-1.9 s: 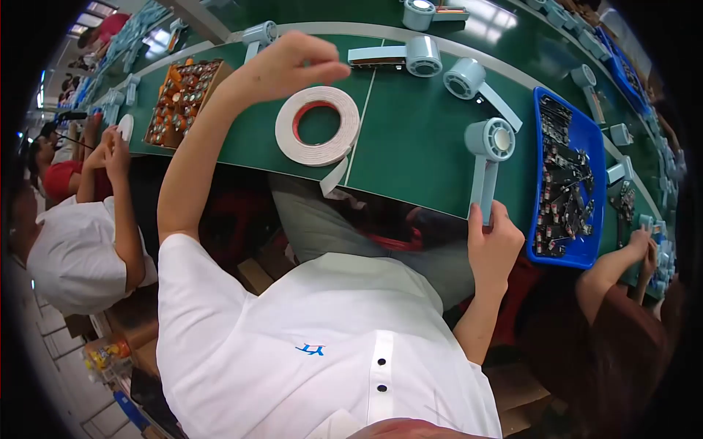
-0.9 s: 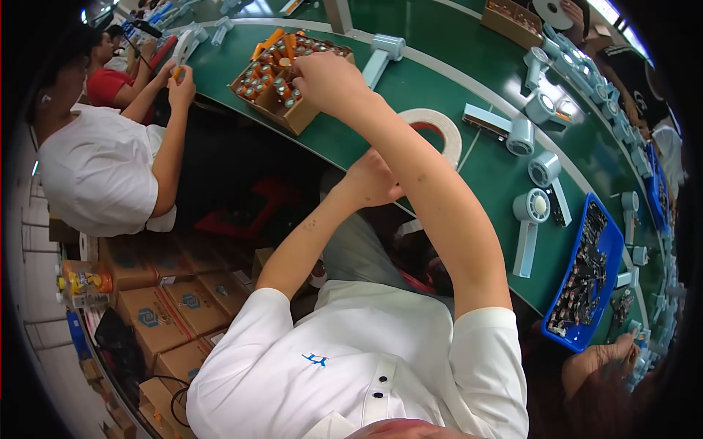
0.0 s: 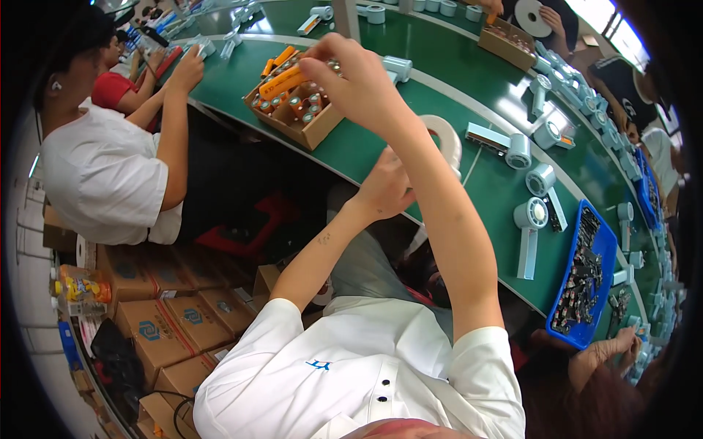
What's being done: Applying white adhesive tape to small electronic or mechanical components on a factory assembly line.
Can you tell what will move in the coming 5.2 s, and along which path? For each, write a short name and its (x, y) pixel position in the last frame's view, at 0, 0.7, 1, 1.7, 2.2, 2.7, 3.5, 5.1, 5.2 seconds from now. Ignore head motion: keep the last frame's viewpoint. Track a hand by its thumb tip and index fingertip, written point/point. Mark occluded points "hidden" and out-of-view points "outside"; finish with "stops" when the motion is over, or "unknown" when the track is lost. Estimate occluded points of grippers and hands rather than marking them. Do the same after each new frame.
white adhesive tape roll: (433, 149) (440, 176) (431, 168) (421, 172) (438, 192) (458, 233) (452, 242) (482, 244) (479, 246)
orange cylindrical battery: (283, 81) (448, 240) (461, 261) (449, 275) (507, 284) (489, 271) (486, 276) (513, 261) (509, 238)
left hand: (422, 191)/(421, 155) (427, 222)/(442, 189) (426, 213)/(439, 180) (429, 216)/(428, 179) (439, 233)/(432, 193) (443, 274)/(465, 243) (438, 279)/(463, 252) (479, 282)/(485, 256) (484, 269)/(487, 250)
right hand: (305, 69)/(313, 65) (483, 230)/(459, 232) (494, 251)/(471, 253) (484, 261)/(462, 262) (528, 265)/(513, 264) (509, 245)/(507, 252) (495, 239)/(499, 255) (499, 243)/(517, 261) (497, 220)/(511, 242)

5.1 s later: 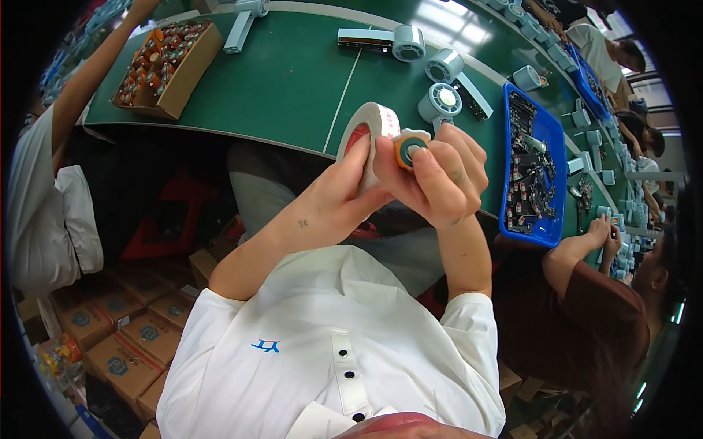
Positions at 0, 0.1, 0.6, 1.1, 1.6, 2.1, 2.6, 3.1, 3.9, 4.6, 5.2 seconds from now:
white adhesive tape roll: (367, 145) (361, 146) (340, 99) (307, 99) (313, 99) stops
light blue fan housing: (442, 110) (442, 110) (442, 110) (442, 110) (462, 127) (454, 134) (454, 139) (455, 137) (447, 134) (445, 130) (469, 138)
orange cylindrical battery: (411, 151) (390, 124) outside (498, 36) (492, 164) (484, 170) (475, 179) (471, 171) (452, 155) (453, 156) (472, 150)
left hand: (388, 194)/(388, 162) (386, 176)/(387, 154) (358, 96)/(365, 95) (323, 128)/(321, 100) (423, 127)/(432, 126) (419, 129)/(426, 126) (423, 132)/(432, 126) (435, 130)/(435, 123) (438, 137)/(448, 125) (441, 127)/(452, 116) (427, 131)/(442, 130)
right hand: (387, 136)/(413, 149) (371, 107)/(389, 123) (302, 6)/(315, 14) (484, 15)/(483, 22) (500, 149)/(494, 149) (479, 159)/(478, 153) (473, 184)/(497, 189) (465, 165)/(485, 167) (457, 149)/(451, 140) (450, 149)/(443, 140) (454, 164)/(454, 156)

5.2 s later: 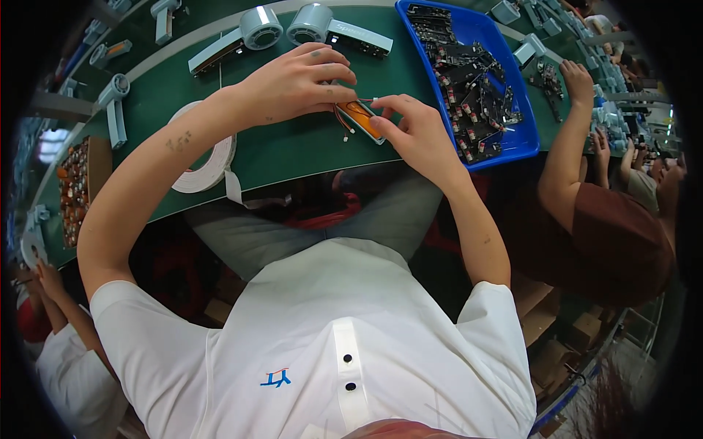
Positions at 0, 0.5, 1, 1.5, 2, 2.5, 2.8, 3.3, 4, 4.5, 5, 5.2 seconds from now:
light blue fan housing: (349, 108) (358, 98) (371, 80) outside stops
orange cylindrical battery: (361, 119) (363, 111) (382, 93) outside outside stops
light blue fan housing: hidden hidden outside outside outside (315, 64) (290, 111) (299, 112) stops
orange cylindrical battery: hidden hidden hidden hidden hidden hidden hidden hidden (75, 214) (235, 202) (344, 206) (337, 208)
left hand: (329, 104)/(343, 94) (333, 110)/(345, 105) (328, 101)/(326, 98) outside outside (304, 102)/(284, 68) (303, 130)/(270, 109) (100, 186)/(92, 190) (69, 212)/(70, 210) (195, 195)/(201, 195) (216, 184)/(203, 159) (216, 194)/(199, 166)
right hand: (375, 122)/(373, 112) (367, 127)/(370, 128) (375, 130)/(376, 126) (378, 124)/(377, 125) (377, 125)/(378, 126) (384, 128)/(382, 128) (387, 127)/(384, 128) (393, 124)/(393, 126) (390, 126)/(388, 126) (265, 202)/(250, 186) (349, 210)/(358, 156) (347, 206)/(349, 152)

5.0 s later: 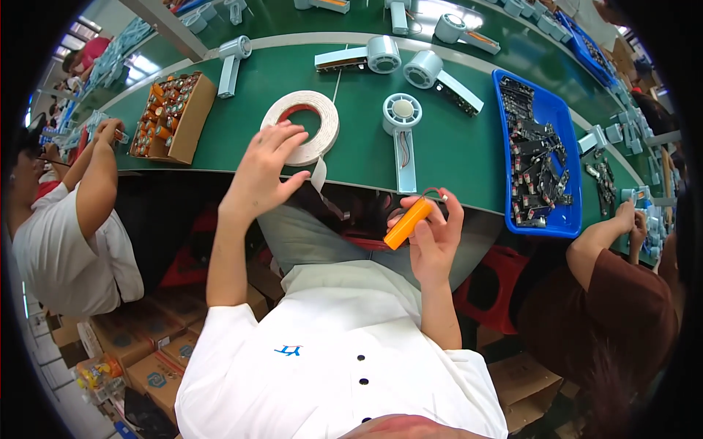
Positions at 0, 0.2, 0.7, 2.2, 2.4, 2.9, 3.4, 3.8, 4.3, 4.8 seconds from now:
white adhesive tape roll: (300, 127) (294, 128) (298, 147) (345, 176) (344, 177) (337, 183) (345, 181) (352, 168) (321, 152) (251, 126)
orange cylindrical battery: (408, 223) (402, 222) (350, 244) (395, 206) (392, 200) (385, 209) (374, 192) (379, 180) (281, 82) (419, 38)
left hand: (304, 164)/(303, 138) (298, 174)/(295, 144) (321, 200)/(312, 166) (368, 227)/(360, 175) (368, 225)/(361, 177) (358, 222)/(363, 183) (375, 228)/(365, 173) (380, 208)/(373, 158) (338, 159)/(340, 135) (289, 156)/(279, 119)
right hand: (411, 227)/(433, 186) (411, 223)/(427, 180) (350, 242)/(339, 217) (403, 179)/(407, 173) (392, 169)/(400, 172) (384, 170)/(393, 183) (377, 146)/(392, 164) (356, 155)/(380, 166) (274, 85)/(275, 90) (435, 6)/(433, 19)

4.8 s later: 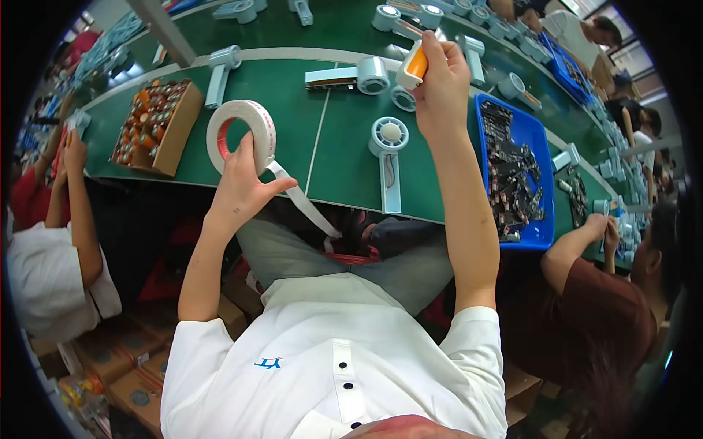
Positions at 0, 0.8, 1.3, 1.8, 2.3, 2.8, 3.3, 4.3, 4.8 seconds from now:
white adhesive tape roll: (242, 138) (272, 138) stops
light blue fan housing: (389, 158) (411, 156) (409, 161) (403, 173) (401, 173) (398, 172) (403, 173) (406, 168) (400, 174)
orange cylindrical battery: (416, 64) (402, 219) (388, 218) (426, 200) (425, 205) (418, 188) (415, 182) (411, 182) (399, 191)
left hand: (277, 171)/(270, 133) (371, 162)/(383, 160) (379, 162)/(387, 158) (386, 170)/(393, 159) (386, 168)/(398, 160) (394, 159)/(395, 154) (400, 166)/(400, 154) (394, 173)/(404, 156) (386, 172)/(400, 157)
right hand: (436, 35)/(431, 47) (418, 195)/(419, 187) (385, 203)/(388, 195) (437, 199)/(453, 200) (415, 194)/(437, 200) (408, 179)/(415, 168) (420, 181)/(408, 159) (414, 188)/(413, 168) (397, 176)/(392, 171)

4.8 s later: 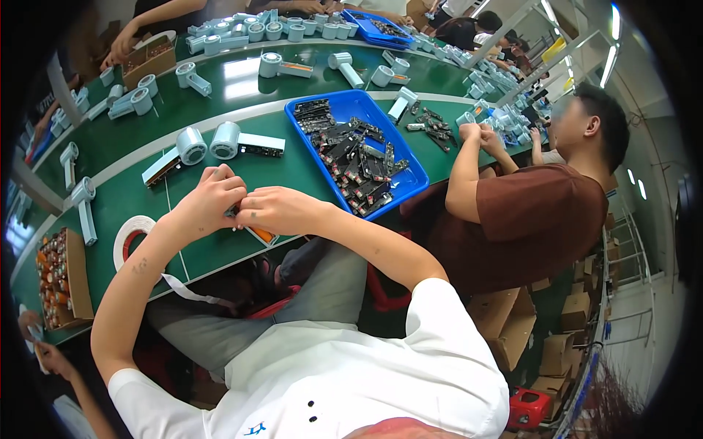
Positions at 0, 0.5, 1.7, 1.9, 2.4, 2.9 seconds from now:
light blue fan housing: (246, 219) (247, 215) (244, 219) (210, 161) (169, 116) (169, 116)
orange cylindrical battery: (261, 232) (263, 230) (259, 230) (230, 167) (184, 108) (184, 108)
left hand: (239, 224)/(240, 205) (238, 215)/(234, 209) (225, 225)/(250, 199) (187, 170)/(210, 144) (164, 113)/(164, 96) (170, 105)/(162, 87)
right hand: (247, 222)/(239, 221) (257, 225)/(260, 217) (271, 229)/(285, 235) (280, 217)/(290, 227) (274, 224)/(284, 230) (273, 228)/(282, 235)

